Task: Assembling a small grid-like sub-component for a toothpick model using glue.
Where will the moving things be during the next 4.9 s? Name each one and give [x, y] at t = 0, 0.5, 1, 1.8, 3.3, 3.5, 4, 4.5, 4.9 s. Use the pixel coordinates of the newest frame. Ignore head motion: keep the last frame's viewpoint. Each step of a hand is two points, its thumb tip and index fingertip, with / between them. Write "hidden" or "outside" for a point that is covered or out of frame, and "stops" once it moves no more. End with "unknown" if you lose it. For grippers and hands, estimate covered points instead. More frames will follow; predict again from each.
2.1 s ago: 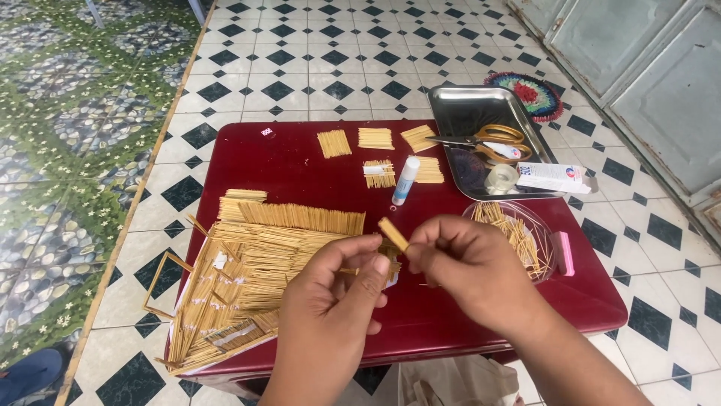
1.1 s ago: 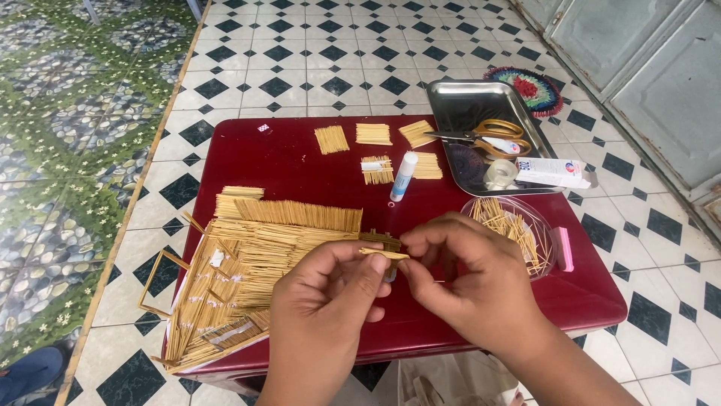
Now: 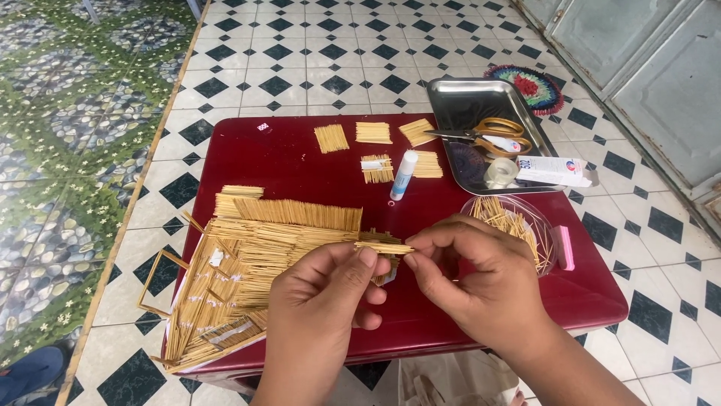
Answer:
small toothpick strip: [384, 247] [387, 261] [389, 250] [380, 252] [379, 253] [380, 253] [453, 210] [435, 219] [428, 214]
left hand: [368, 255]/[380, 256] [357, 255]/[360, 242] [272, 237]/[311, 227] [277, 237]/[321, 232] stops
right hand: [413, 263]/[415, 249] [411, 273]/[416, 260] [417, 263]/[414, 260] [405, 264]/[402, 252] [404, 264]/[403, 255] [405, 264]/[403, 255] [475, 225]/[471, 218] [460, 229]/[457, 224] [456, 221]/[451, 214]

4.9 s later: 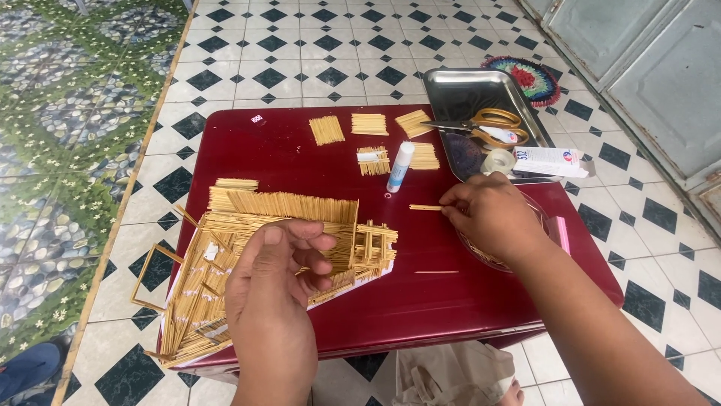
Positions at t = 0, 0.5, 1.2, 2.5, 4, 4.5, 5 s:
small toothpick strip: [377, 230] [377, 230] [374, 230] [383, 235] [427, 191] stops
small toothpick strip: [368, 241] [368, 241] [368, 241] [380, 243] [396, 253] [395, 244] [424, 234]
left hand: [269, 233]/[318, 227] [270, 232]/[319, 227] [270, 234]/[316, 228] [385, 265]/[395, 275] [396, 282]/[407, 298] [389, 272]/[399, 295] [394, 272]/[405, 281]
right hand: [454, 214]/[448, 207] [410, 232]/[410, 220] [399, 239]/[401, 234] [429, 230]/[432, 227] [424, 280]/[392, 221] [408, 290]/[401, 223] [435, 267]/[428, 218]

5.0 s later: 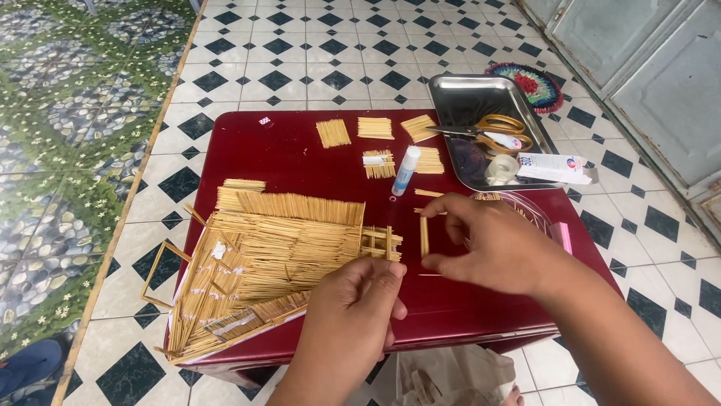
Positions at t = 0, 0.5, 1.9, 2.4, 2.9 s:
small toothpick strip: [425, 236] [431, 240] hidden [408, 247] [408, 247]
small toothpick strip: [389, 244] [389, 244] [400, 231] [435, 248] [436, 250]
left hand: [395, 274]/[406, 283] [400, 280]/[412, 293] [416, 312]/[418, 339] stops
right hand: [436, 269]/[429, 220] [438, 264]/[438, 225] [409, 260]/[405, 219] [442, 272]/[441, 233] [448, 244]/[447, 219]

